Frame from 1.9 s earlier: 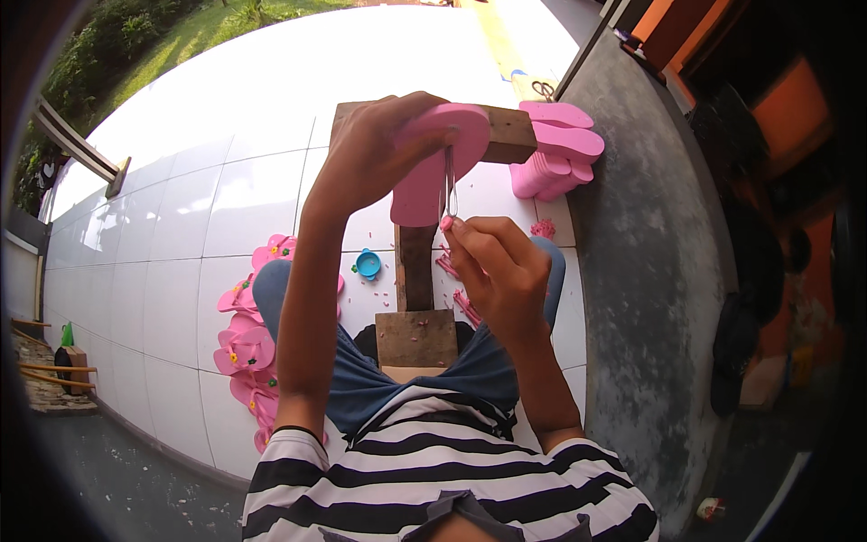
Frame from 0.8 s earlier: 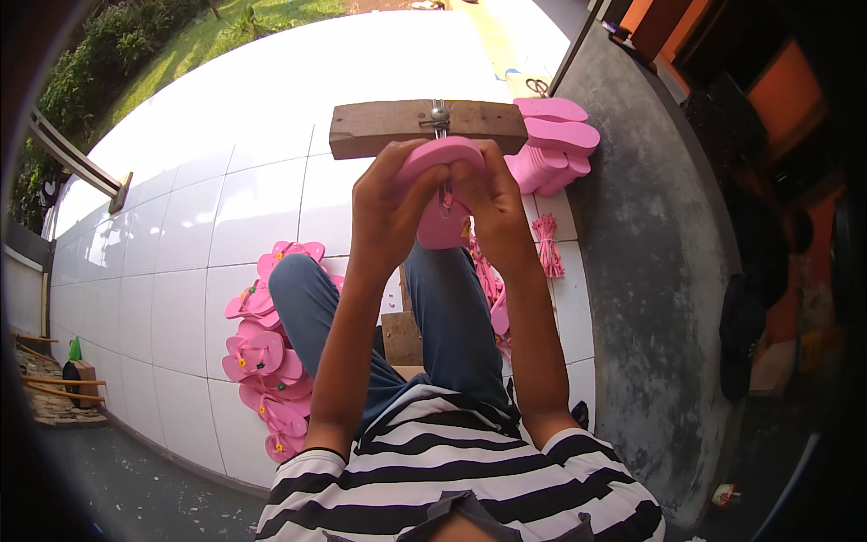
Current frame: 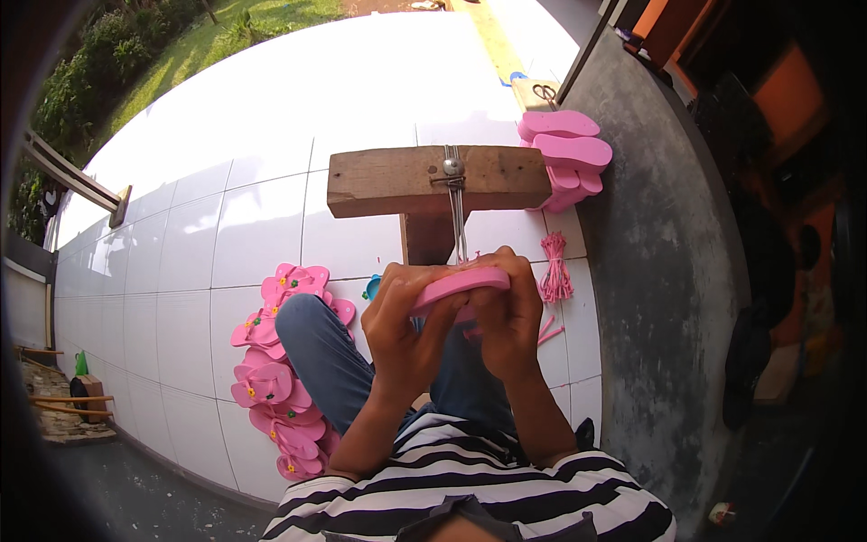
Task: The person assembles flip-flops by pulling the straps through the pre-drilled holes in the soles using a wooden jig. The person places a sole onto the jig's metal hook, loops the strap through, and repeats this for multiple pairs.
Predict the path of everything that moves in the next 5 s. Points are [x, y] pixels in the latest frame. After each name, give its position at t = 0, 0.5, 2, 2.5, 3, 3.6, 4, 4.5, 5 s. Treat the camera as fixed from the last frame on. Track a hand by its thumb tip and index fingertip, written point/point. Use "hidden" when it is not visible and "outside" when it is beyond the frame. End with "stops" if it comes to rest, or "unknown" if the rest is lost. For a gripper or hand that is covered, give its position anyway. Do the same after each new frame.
pink flip-flop sole: [458, 289] [454, 357] [478, 309] [480, 242] [468, 201] [468, 201] [468, 201] [468, 201] [475, 220]
pink strap with yellow flower: [476, 362] [479, 402] hidden [482, 321] [456, 314] [458, 295] [451, 330] [454, 315] [453, 322]
left hand: [460, 292]/[445, 272] [460, 358]/[446, 332] [452, 316]/[438, 295] [452, 242]/[431, 240] [440, 290]/[427, 288] [395, 344]/[400, 329] [449, 345]/[442, 360] [410, 151]/[415, 140] [467, 212]/[453, 201]
right hand: [470, 290]/[470, 268] [481, 356]/[503, 338] [468, 313]/[493, 281] [475, 262]/[517, 208] [453, 299]/[467, 284] [519, 330]/[519, 314] [456, 361]/[448, 338] [465, 297]/[477, 285] [461, 280]/[460, 263]

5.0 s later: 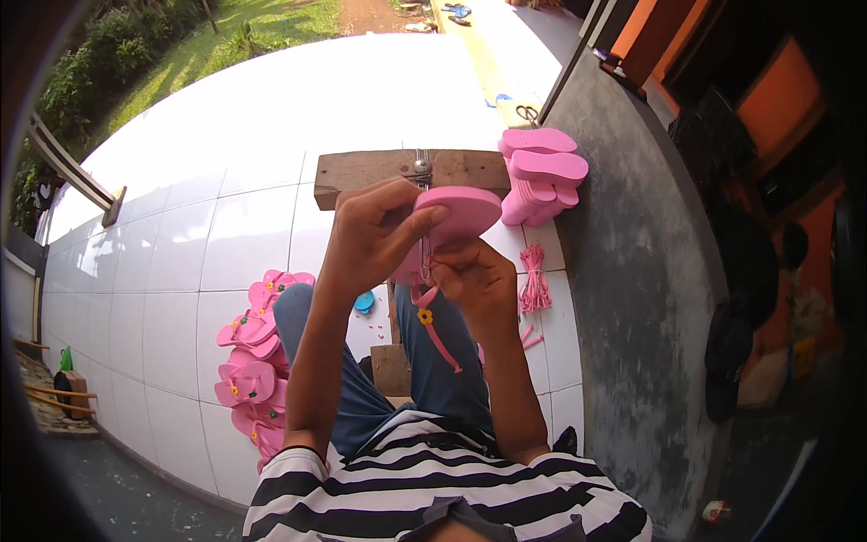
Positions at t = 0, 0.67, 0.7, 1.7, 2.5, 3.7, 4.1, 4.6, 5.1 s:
pink flip-flop sole: [450, 224] [444, 240] [443, 247] [405, 345] [412, 304] [408, 211] [408, 211] [406, 214] [409, 232]
pink strap with yellow flower: [427, 312] [430, 337] [426, 345] [428, 423] [464, 316] [382, 252] [448, 288] [432, 279] [429, 274]
left hand: [438, 208]/[428, 201] [443, 208]/[463, 218] [444, 212]/[463, 222] [405, 322]/[406, 303] [441, 317]/[399, 299] [411, 348]/[416, 342] [449, 318]/[450, 309] [377, 183]/[356, 157] [414, 196]/[410, 186]
right hand: [434, 272]/[434, 257] [434, 232]/[432, 185] [432, 235]/[430, 191] [401, 379]/[410, 375] [440, 300]/[450, 275] [414, 374]/[414, 365] [463, 293]/[465, 275] [446, 276]/[431, 296] [447, 246]/[431, 277]

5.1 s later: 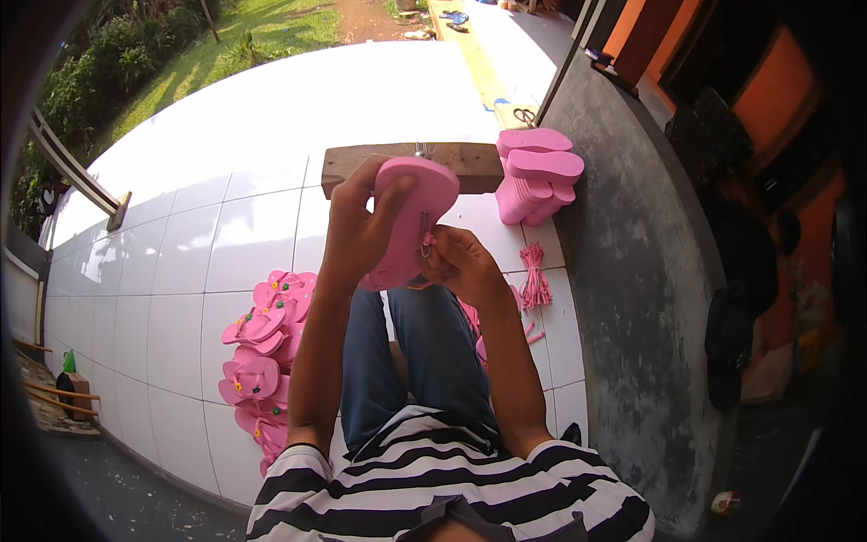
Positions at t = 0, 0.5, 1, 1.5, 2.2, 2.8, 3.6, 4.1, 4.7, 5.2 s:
pink flip-flop sole: [408, 221] [413, 244] [398, 345] [387, 359] [396, 360] [389, 329] [414, 329] [350, 312] [420, 315] [285, 287]
pink strap with yellow flower: [427, 257] [430, 310] [418, 404] [410, 388] [391, 333] [389, 307] [420, 309] [351, 303] [410, 324] [272, 277]
pink flip-flop with green flower: [505, 306] [505, 306] [505, 306] [505, 306] [494, 328] [495, 336] [490, 364] [431, 344] [393, 314] [275, 291]
left hand: [411, 181]/[408, 174] [412, 222]/[403, 215] [393, 316]/[383, 308] [357, 331]/[353, 318] [413, 413]/[409, 384] [397, 367]/[401, 355] [404, 367]/[414, 353] [363, 370]/[361, 344] [417, 392]/[411, 363] [294, 322]/[296, 315]
right hand: [443, 230]/[430, 261] [442, 220]/[423, 200] [408, 347]/[421, 304] [455, 315]/[440, 298] [494, 308]/[522, 292] [487, 318]/[521, 315] [536, 322]/[542, 298] [495, 342]/[511, 315] [444, 358]/[426, 364] [393, 372]/[386, 371]

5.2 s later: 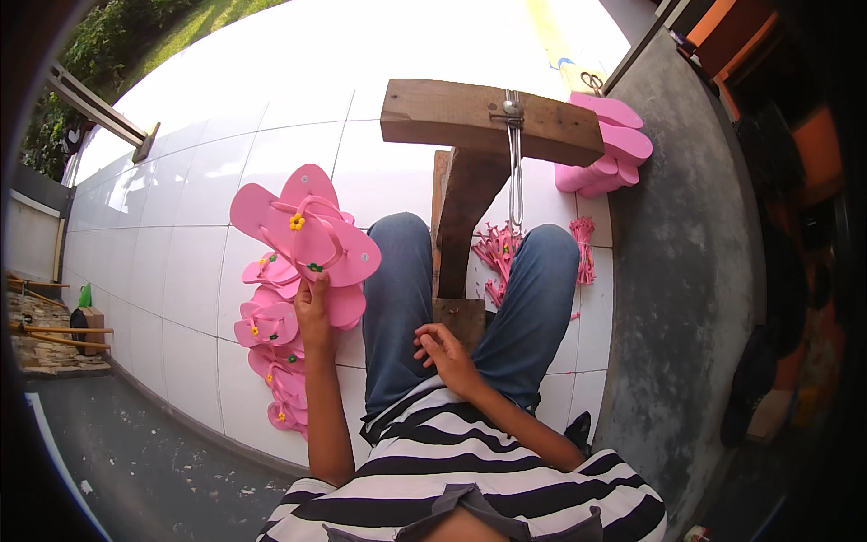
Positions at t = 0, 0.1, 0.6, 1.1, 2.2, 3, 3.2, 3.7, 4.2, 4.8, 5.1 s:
pink flip-flop sole: [317, 230] [299, 221] [315, 237] [310, 225] stops
pink strap with yellow flower: [303, 218] [288, 206] [296, 226] hidden [296, 224] [296, 224] [296, 224] [296, 224] [296, 224] hidden hidden
pink flip-flop with green flower: [305, 236] [289, 222] [305, 235] stops
pink flip-flop sole: [607, 110] [607, 110] [607, 110] [607, 110] [607, 110] [607, 106] [612, 107] [633, 175] [496, 272] [517, 240] [519, 215]
left hand: [323, 272]/[326, 263] [306, 243]/[314, 240] [317, 240]/[319, 244] [309, 226]/[307, 217] [362, 221]/[357, 217] [366, 219]/[360, 218] [371, 220]/[366, 218] [360, 233]/[374, 234] [466, 283]/[446, 248] [494, 276]/[482, 253] [512, 248]/[480, 209]
right hand: [424, 337]/[417, 333] [430, 337]/[423, 337] [433, 343]/[431, 341] [561, 297]/[555, 297] [569, 110]/[578, 90] [567, 108]/[573, 95] [577, 104]/[583, 99] [568, 260]/[580, 251] [492, 347]/[553, 308] [515, 270]/[536, 248] [516, 258]/[546, 216]

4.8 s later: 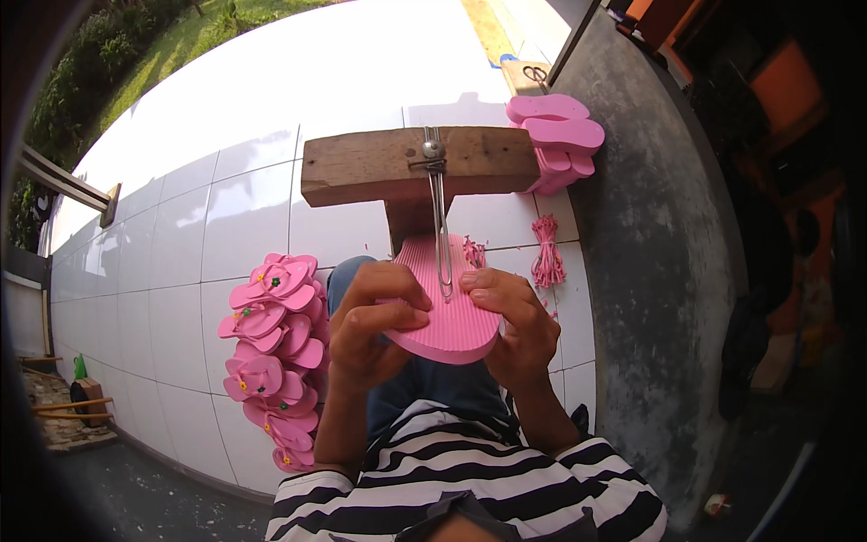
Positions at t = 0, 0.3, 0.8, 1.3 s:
pink flip-flop sole: [442, 304] [435, 284] [434, 194] [412, 205]
left hand: [437, 325]/[416, 312] [447, 301]/[407, 270] [433, 178]/[396, 137] [413, 186]/[425, 136]
right hand: [461, 311]/[474, 293] [458, 303]/[479, 259] [446, 197]/[483, 215] [517, 175]/[524, 182]

